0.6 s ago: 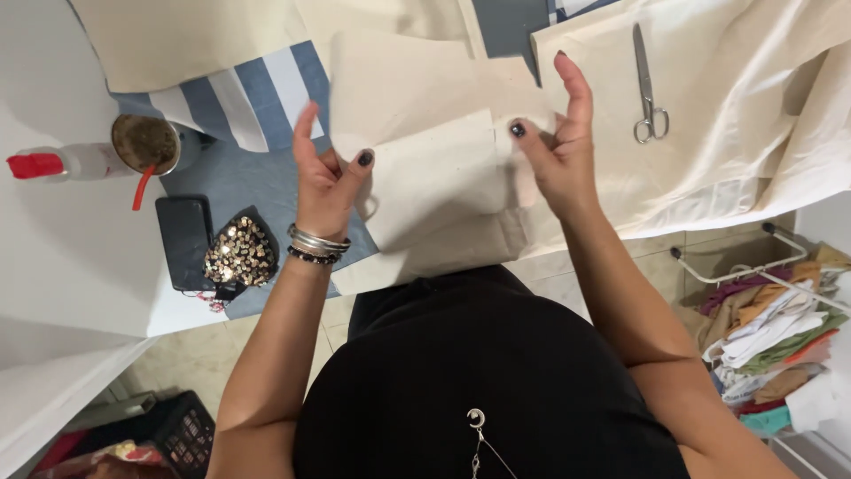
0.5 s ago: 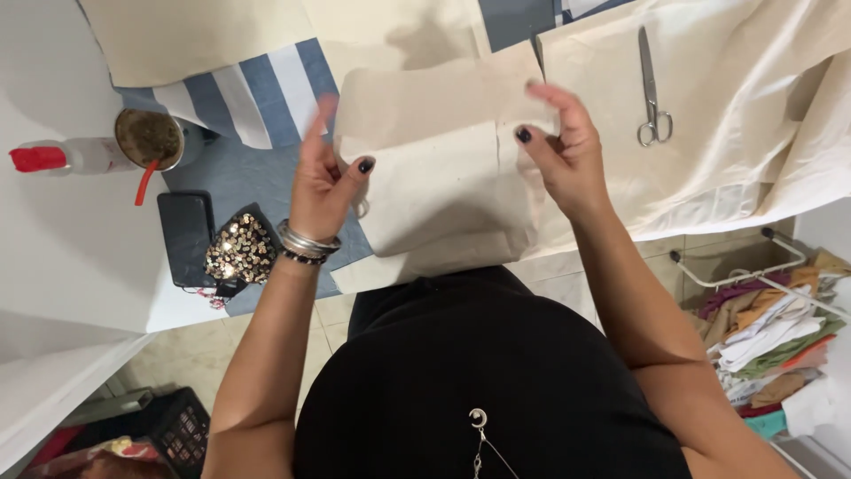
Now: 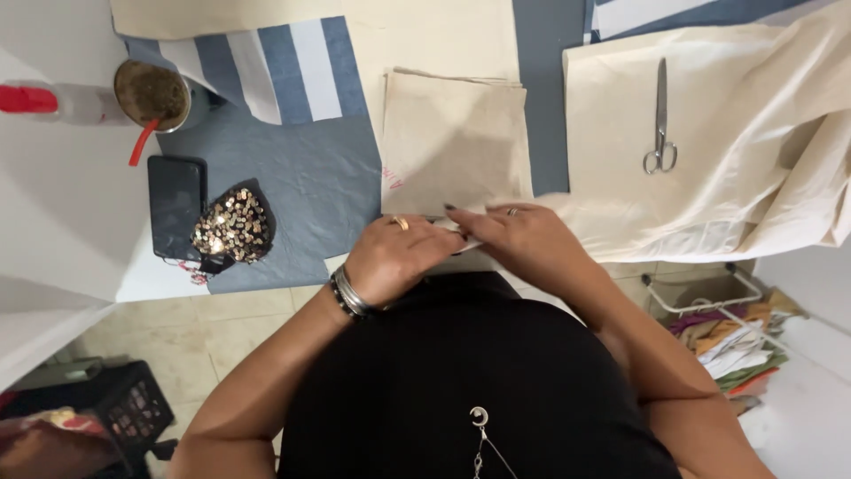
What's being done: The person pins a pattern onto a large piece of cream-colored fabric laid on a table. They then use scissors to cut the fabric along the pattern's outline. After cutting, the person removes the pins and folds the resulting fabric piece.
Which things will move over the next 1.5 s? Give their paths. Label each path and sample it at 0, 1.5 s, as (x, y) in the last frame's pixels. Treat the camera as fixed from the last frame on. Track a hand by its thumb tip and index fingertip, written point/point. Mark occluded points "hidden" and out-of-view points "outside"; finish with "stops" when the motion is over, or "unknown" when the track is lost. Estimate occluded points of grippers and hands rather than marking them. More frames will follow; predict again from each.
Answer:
stack of cut cream fabric pieces: (455, 180) (437, 137)
left hand: (438, 240)/(451, 237) (371, 155)/(360, 116)
right hand: (484, 241)/(471, 207) (497, 145)/(496, 110)

